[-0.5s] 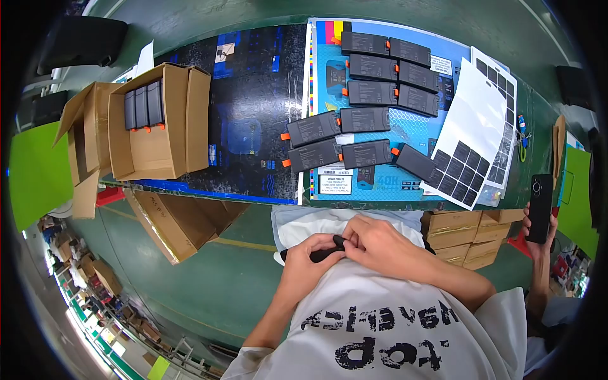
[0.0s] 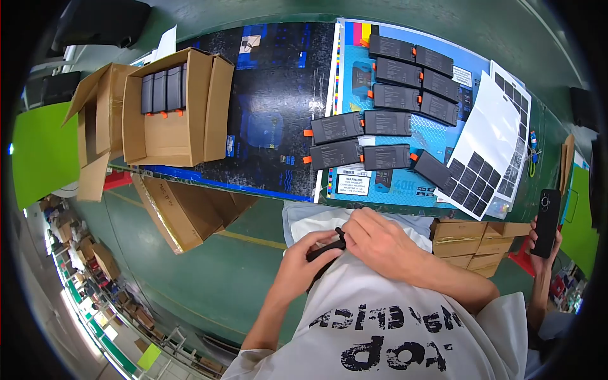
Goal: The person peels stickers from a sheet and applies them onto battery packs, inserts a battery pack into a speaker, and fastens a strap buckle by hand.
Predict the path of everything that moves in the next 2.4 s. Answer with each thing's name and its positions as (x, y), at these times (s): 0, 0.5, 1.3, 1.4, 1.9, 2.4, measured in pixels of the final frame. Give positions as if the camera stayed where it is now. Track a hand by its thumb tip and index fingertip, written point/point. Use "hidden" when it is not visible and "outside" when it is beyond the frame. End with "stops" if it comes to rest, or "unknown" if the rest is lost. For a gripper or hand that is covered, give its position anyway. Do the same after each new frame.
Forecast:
left hand: (339, 252)/(332, 236) (327, 254)/(324, 251) (334, 239)/(331, 250) (337, 238)/(335, 249) (316, 233)/(326, 249) (335, 241)/(340, 240)
right hand: (350, 240)/(352, 232) (347, 257)/(341, 238) (340, 258)/(336, 241) (342, 260)/(339, 242) (343, 251)/(338, 238) (349, 250)/(347, 230)

